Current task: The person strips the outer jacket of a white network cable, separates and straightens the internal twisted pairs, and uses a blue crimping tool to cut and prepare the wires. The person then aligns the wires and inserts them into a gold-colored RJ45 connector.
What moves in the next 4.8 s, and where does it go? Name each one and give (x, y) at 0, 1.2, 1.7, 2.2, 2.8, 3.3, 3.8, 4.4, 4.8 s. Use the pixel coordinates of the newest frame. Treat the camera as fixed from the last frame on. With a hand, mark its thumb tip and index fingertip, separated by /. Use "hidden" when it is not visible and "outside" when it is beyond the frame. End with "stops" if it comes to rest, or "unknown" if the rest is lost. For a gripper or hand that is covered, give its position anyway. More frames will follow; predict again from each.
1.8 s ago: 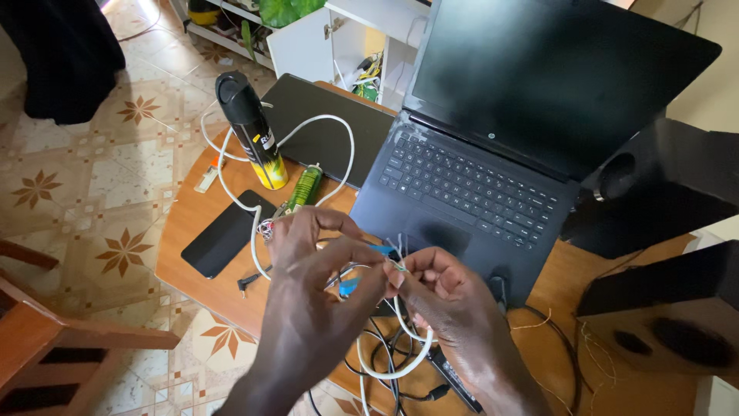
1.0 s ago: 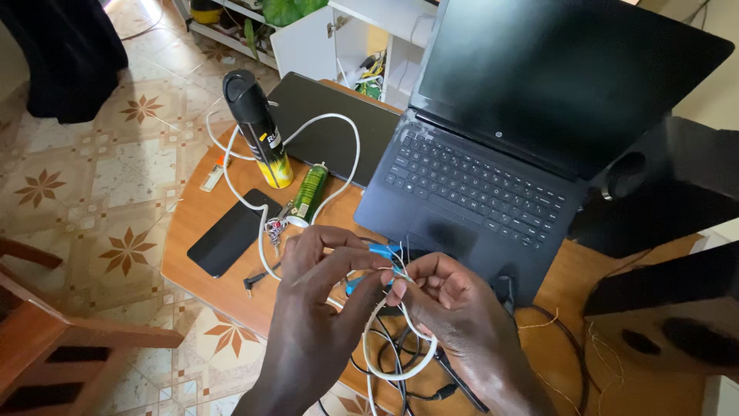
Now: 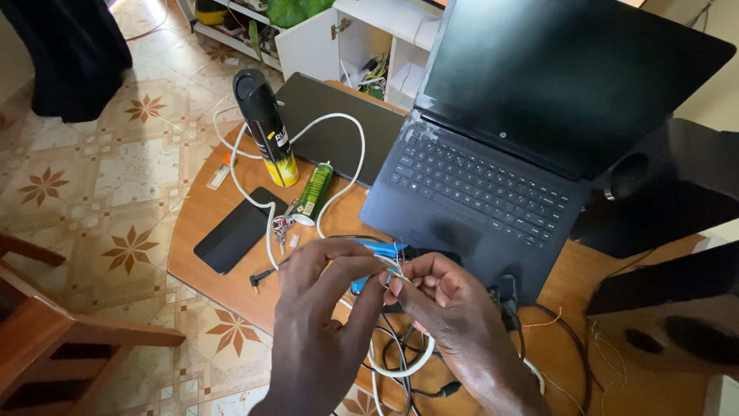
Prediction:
white network cable: (398, 289) (383, 317) (389, 316) (380, 314) (380, 312) (380, 314) (389, 312) (374, 319) (376, 320)
left hand: (381, 282)/(377, 270) (360, 277)/(366, 288) (381, 317)/(371, 300) (368, 321)/(368, 301) (370, 308)/(368, 291) (374, 302)/(371, 293) (382, 344)/(379, 330) (346, 296)/(345, 295) (354, 312)/(349, 318)
right hand: (401, 282)/(398, 281) (401, 316)/(398, 310) (393, 306)/(393, 303) (407, 290)/(398, 292) (390, 301)/(392, 299) (394, 304)/(392, 302) (381, 312)/(381, 308) (387, 324)/(385, 321) (398, 320)/(395, 321)

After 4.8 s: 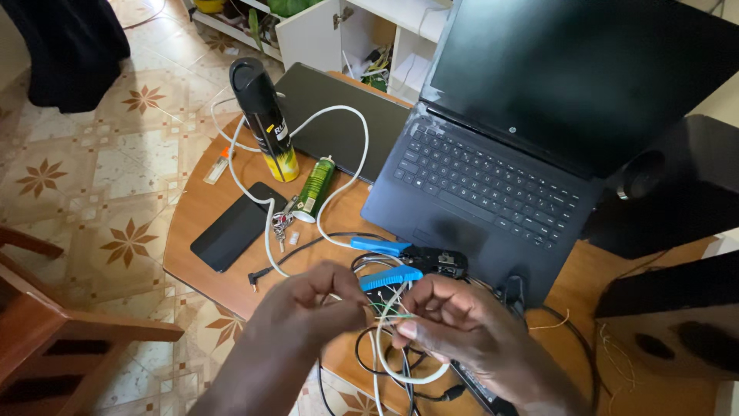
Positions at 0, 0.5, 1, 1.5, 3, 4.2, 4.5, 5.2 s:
white network cable: (385, 324) (389, 321) (387, 319) (389, 332) (394, 346) (397, 328) (382, 336) (390, 314)
left hand: (362, 315)/(357, 321) (372, 342)/(370, 326) (379, 321)/(371, 308) (395, 323)/(392, 326) (381, 313)/(381, 320) (391, 315)/(391, 311) (394, 306)/(391, 306) (386, 288)/(385, 299)
right hand: (406, 324)/(403, 324) (410, 311)/(406, 312) (411, 307)/(406, 311) (418, 309)/(413, 313) (415, 343)/(408, 344) (416, 303)/(409, 303) (413, 312)/(406, 309) (409, 285)/(400, 287)

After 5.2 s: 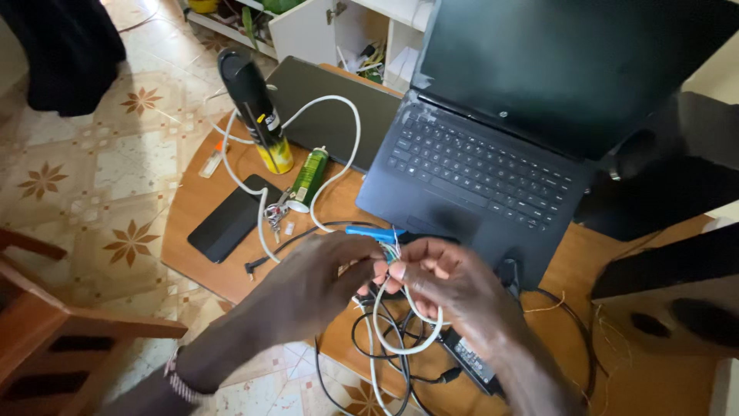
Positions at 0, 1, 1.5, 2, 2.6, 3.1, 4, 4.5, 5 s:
white network cable: (379, 296) (394, 278) (389, 288) (378, 304) (373, 314) (381, 311) (375, 310) (375, 340) (374, 327)
left hand: (374, 270)/(374, 281) (340, 230)/(352, 244) (302, 220)/(320, 225) (332, 260)/(342, 265) (331, 252)/(341, 244) (375, 266)/(371, 261) (363, 260)/(364, 265) (353, 303)/(354, 307) (336, 309)/(338, 310)
right hand: (398, 267)/(390, 271) (386, 244)/(383, 242) (354, 231)/(348, 230) (376, 261)/(363, 265) (376, 280)/(373, 274) (384, 280)/(382, 277) (383, 292)/(381, 287) (400, 343)/(398, 333) (388, 320)/(387, 312)

